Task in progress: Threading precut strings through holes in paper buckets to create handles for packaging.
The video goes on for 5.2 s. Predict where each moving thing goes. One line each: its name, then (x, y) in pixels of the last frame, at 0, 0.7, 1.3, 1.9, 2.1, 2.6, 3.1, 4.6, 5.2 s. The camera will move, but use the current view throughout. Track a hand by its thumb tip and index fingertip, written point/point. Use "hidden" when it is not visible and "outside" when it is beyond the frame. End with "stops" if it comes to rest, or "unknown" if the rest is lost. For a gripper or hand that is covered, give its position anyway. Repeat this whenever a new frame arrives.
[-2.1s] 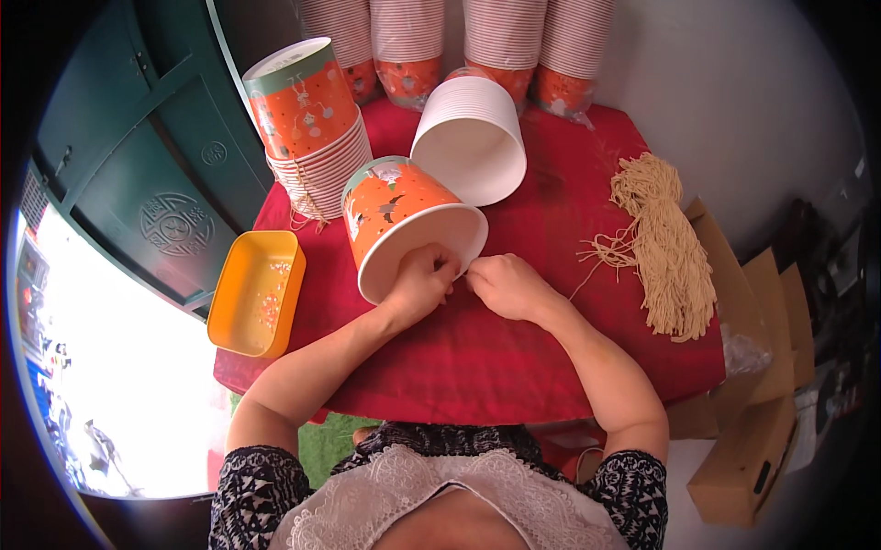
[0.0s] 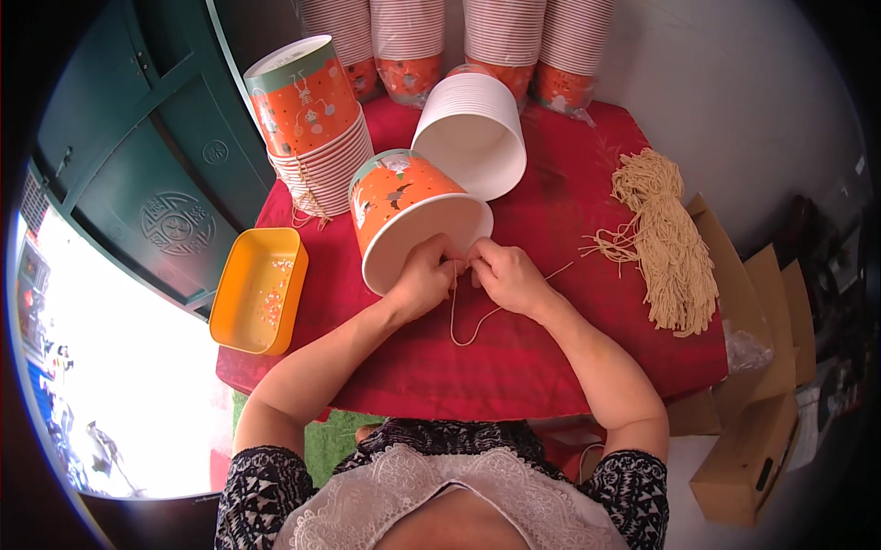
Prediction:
orange Halloween paper bucket: (418, 220) (412, 220) (419, 214) (418, 216) (419, 216) (414, 217) (413, 214) (401, 218) (411, 216)
tan precut string: (475, 334) (473, 334) (473, 332) (471, 335) (469, 335) (470, 336) (471, 333) (474, 330) (490, 317)
left hand: (460, 261)/(458, 263) (457, 268)/(455, 265) (454, 265)/(458, 253) (454, 263)/(449, 256) (453, 266)/(448, 259) (438, 262)/(440, 259) (452, 276)/(447, 276) (458, 267)/(458, 261) (461, 267)/(460, 261)
right hand: (475, 260)/(476, 260) (476, 255)/(473, 251) (474, 252)/(465, 245) (473, 254)/(460, 241) (468, 259)/(461, 249) (472, 271)/(473, 269) (478, 269)/(475, 265) (471, 254)/(472, 242) (483, 258)/(476, 256)

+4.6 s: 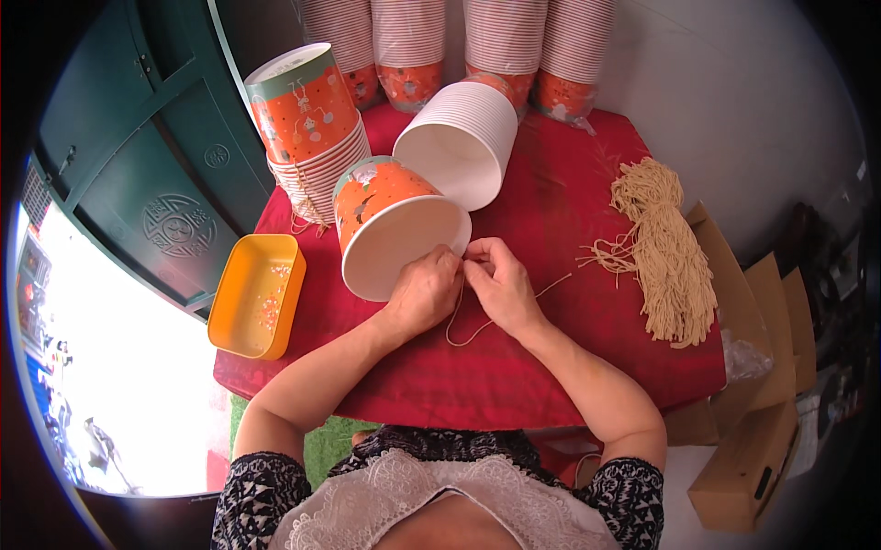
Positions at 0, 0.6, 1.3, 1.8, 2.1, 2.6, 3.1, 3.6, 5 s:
tan precut string: (471, 338) (487, 325) stops
right hand: (469, 262)/(470, 250) (481, 266)/(474, 264) (472, 274)/(473, 265) (466, 269)/(472, 268) (465, 270)/(470, 269) (466, 268)/(472, 265) (466, 271)/(470, 274) stops

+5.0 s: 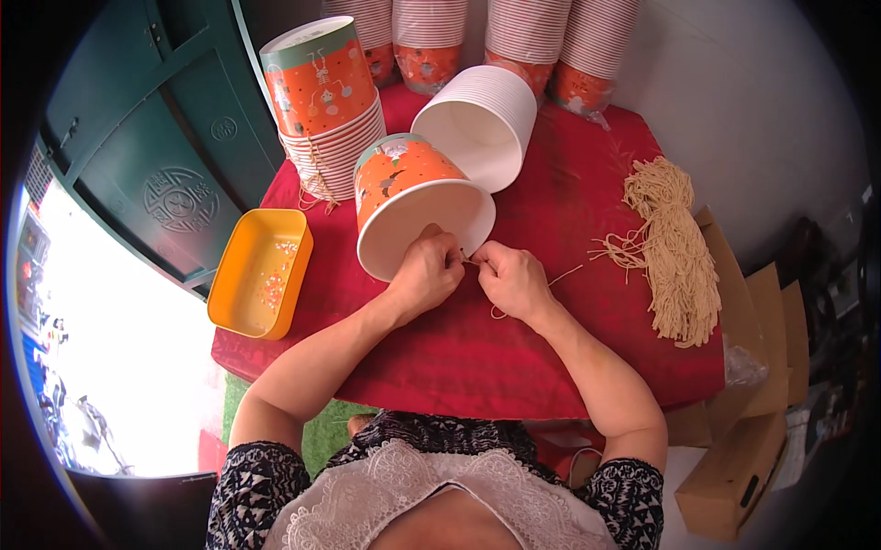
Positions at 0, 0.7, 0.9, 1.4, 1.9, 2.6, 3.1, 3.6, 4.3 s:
orange Halloween paper bucket: (421, 203) (418, 203) (417, 203) (424, 202) (445, 230) (413, 225) (431, 229) (430, 241) (430, 241)
tan precut string: (494, 313) (494, 314) (494, 315) (498, 311) (522, 314) (532, 222) (583, 300) (558, 289) (508, 336)
left hand: (453, 262)/(451, 261) (448, 256)/(444, 255) (449, 254)/(444, 252) (455, 258)/(450, 255) (414, 329)/(426, 228) (429, 282)/(419, 187) (433, 269)/(439, 231) (511, 351)/(504, 358) (481, 333)/(468, 324)
right hand: (484, 262)/(480, 259) (486, 265)/(479, 261) (485, 265)/(478, 262) (481, 250)/(489, 251) (513, 222)/(515, 227) (537, 217)/(525, 215) (603, 280)/(584, 290) (591, 278)/(573, 289) (502, 344)/(506, 342)

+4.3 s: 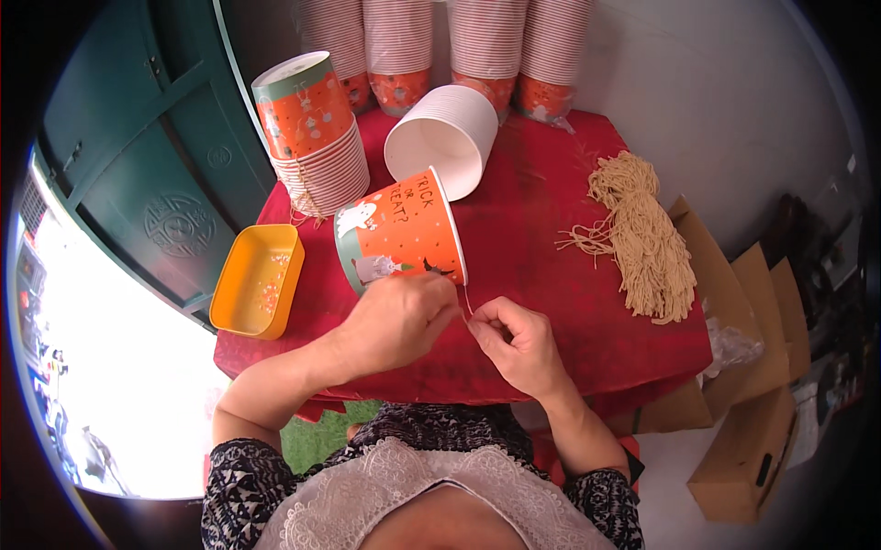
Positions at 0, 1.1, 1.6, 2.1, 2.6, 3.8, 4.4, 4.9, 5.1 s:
orange Halloween paper bucket: (402, 235) (390, 256) (391, 258) (393, 257) (389, 258) (413, 217) (397, 212) stops
tan precut string: (468, 302) (433, 209) (436, 206) (440, 205) (437, 211) (406, 230) (375, 226) (386, 248) (385, 245)
left hand: (453, 313)/(441, 306) (396, 316)/(392, 309) (414, 285)/(429, 274) (428, 289)/(444, 281) (419, 300)/(410, 302) (412, 275)/(411, 274) (425, 265)/(424, 270) (426, 276)/(426, 270) (434, 281)/(429, 273)
right hand: (474, 325)/(478, 323) (492, 309)/(499, 310) (468, 303)/(476, 308) (458, 297)/(464, 296) (477, 293)/(465, 251) (460, 272)/(447, 255) (460, 272)/(446, 260) (445, 281)/(448, 280) (447, 266)/(450, 264)

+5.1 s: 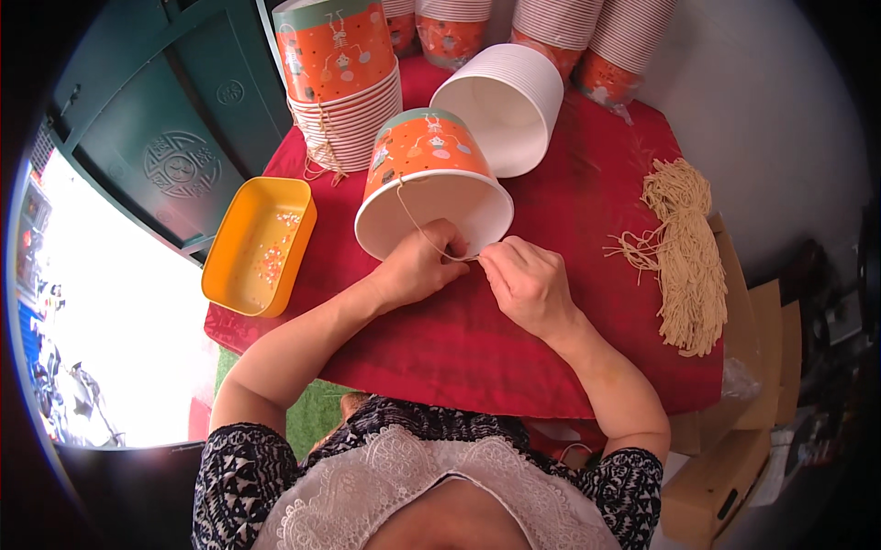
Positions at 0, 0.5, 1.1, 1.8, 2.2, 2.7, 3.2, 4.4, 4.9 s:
tan precut string: (420, 230) (411, 309) (415, 310) (416, 307) (414, 306) (417, 306) (424, 305) stops
left hand: (463, 266)/(459, 256) (459, 258)/(458, 252) (458, 256)/(460, 250) (462, 253)/(456, 252) (454, 260)/(454, 256) (457, 260)/(460, 252) (453, 249)/(457, 237) (454, 252)/(452, 249) (447, 249)/(444, 246)
right hand: (486, 258)/(491, 258) (447, 355)/(440, 349) (476, 250)/(476, 242) (480, 255)/(483, 252) (475, 257)/(481, 258) (479, 248)/(476, 240) (477, 249)/(472, 237) (478, 259)/(481, 254) (483, 262)/(481, 254)

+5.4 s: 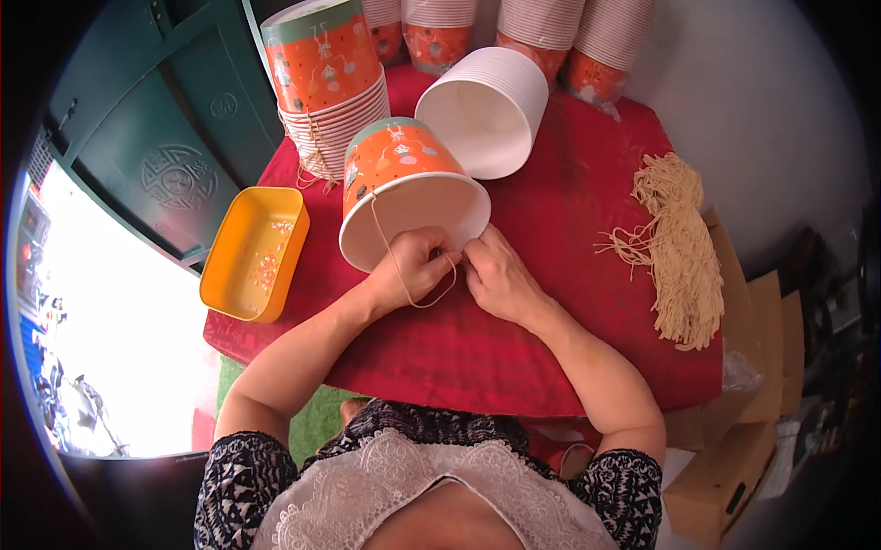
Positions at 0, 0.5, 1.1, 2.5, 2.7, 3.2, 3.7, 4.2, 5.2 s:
tan precut string: (410, 298) (423, 292) (421, 289) (418, 271) (420, 269) (422, 263) (420, 257) (421, 257) (430, 258)
right hand: (472, 264)/(468, 252) (472, 258)/(466, 254) (488, 239)/(489, 242) (470, 258)/(472, 246) (469, 255)/(469, 246) stops

